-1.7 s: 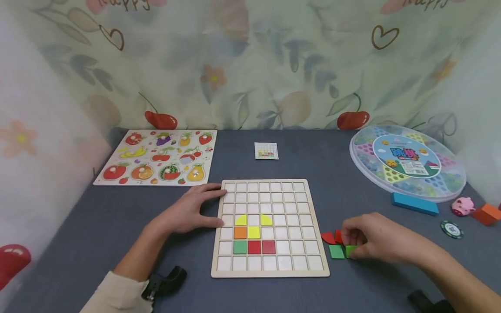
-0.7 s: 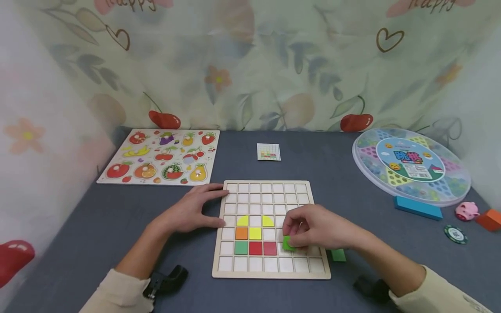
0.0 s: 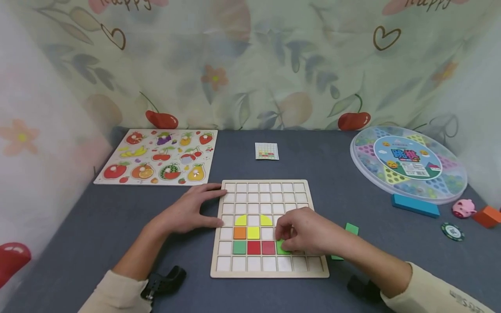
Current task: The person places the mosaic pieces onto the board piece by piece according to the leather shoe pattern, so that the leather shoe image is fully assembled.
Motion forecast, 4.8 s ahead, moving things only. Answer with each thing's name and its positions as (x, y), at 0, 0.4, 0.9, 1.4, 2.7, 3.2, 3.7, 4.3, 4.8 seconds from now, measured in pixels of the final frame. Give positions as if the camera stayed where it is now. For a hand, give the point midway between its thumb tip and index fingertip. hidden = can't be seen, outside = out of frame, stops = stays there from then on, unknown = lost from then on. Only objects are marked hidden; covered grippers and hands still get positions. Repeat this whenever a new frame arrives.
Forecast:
green square tile: (337, 256) (337, 256) (337, 256) (337, 253) (297, 246) stops
right hand: (282, 241) (285, 239) (316, 239) (328, 252) (296, 241) (295, 241) (324, 230) (345, 227) (344, 222)

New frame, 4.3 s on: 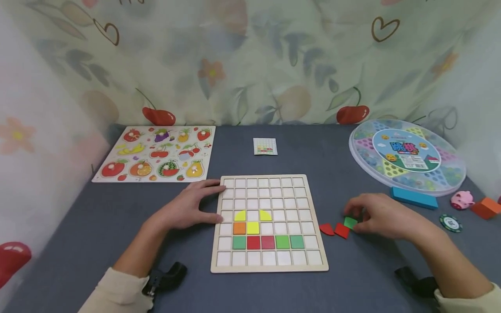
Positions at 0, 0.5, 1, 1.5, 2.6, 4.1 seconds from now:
green square tile: (350, 223) (354, 219) (313, 206) (273, 220) (266, 228) (267, 227)
right hand: (344, 221) (343, 216) (310, 205) (273, 216) (262, 224) (331, 226)

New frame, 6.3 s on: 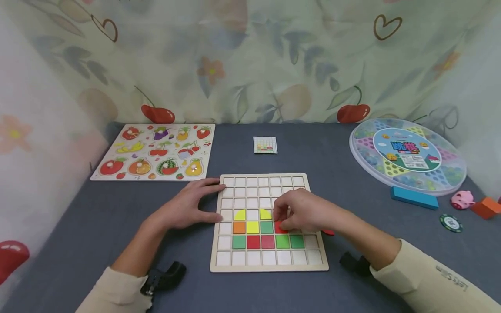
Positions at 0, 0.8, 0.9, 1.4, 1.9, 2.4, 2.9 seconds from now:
red quarter-circle tile: (328, 231) (328, 231) (328, 231) (325, 228) (327, 223) (302, 216) (296, 226)
right hand: (279, 223) (302, 218) (310, 219) (320, 227) (318, 227) (296, 217) (291, 220)

